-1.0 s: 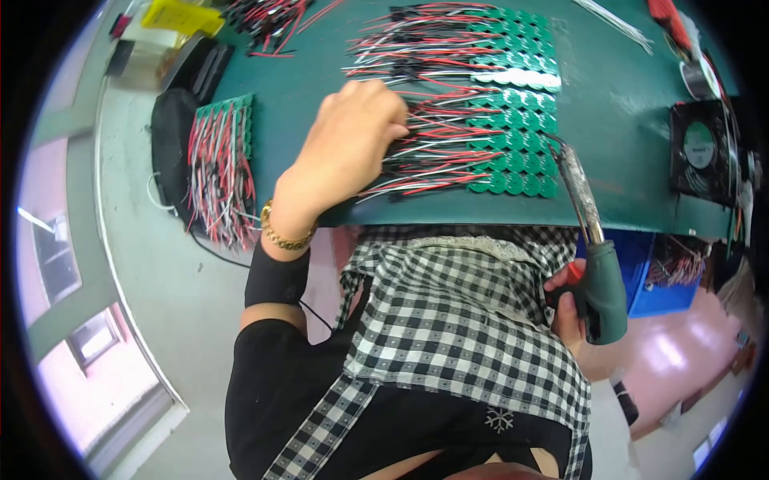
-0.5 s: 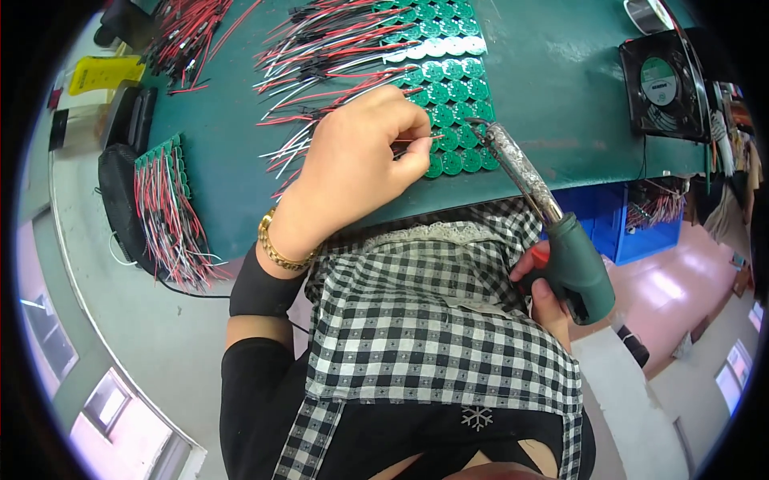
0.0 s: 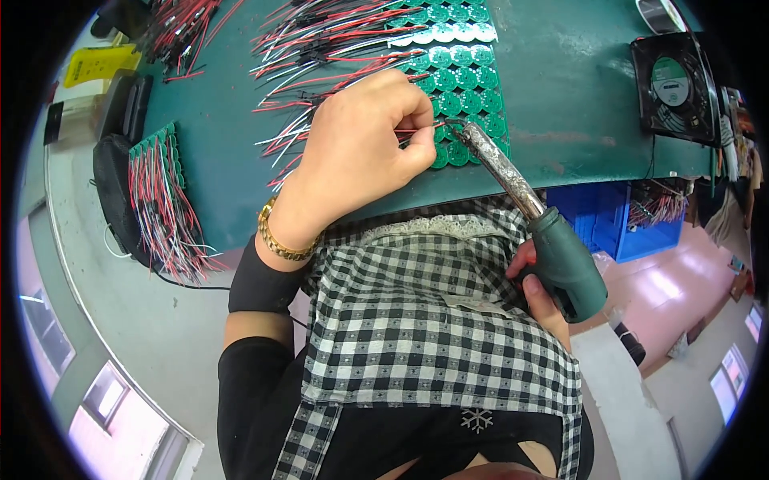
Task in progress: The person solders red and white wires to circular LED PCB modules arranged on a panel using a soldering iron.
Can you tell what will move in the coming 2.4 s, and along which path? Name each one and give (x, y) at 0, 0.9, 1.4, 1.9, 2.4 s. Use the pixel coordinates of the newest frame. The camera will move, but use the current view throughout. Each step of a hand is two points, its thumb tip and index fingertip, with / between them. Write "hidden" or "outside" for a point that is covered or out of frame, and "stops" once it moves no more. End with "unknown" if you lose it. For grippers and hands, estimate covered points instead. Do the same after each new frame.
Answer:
green-handled soldering gun: (552, 233) (576, 234) (567, 227) (571, 229) (576, 229)
red and black wire lead with connector: hidden hidden hidden (301, 177) (303, 196)
left hand: (419, 130)/(415, 124) (409, 123)/(401, 118) (231, 16)/(221, 19) (230, 107)/(224, 101) (295, 221)/(295, 208)
right hand: (521, 276)/(521, 245) (544, 274)/(553, 236) stops

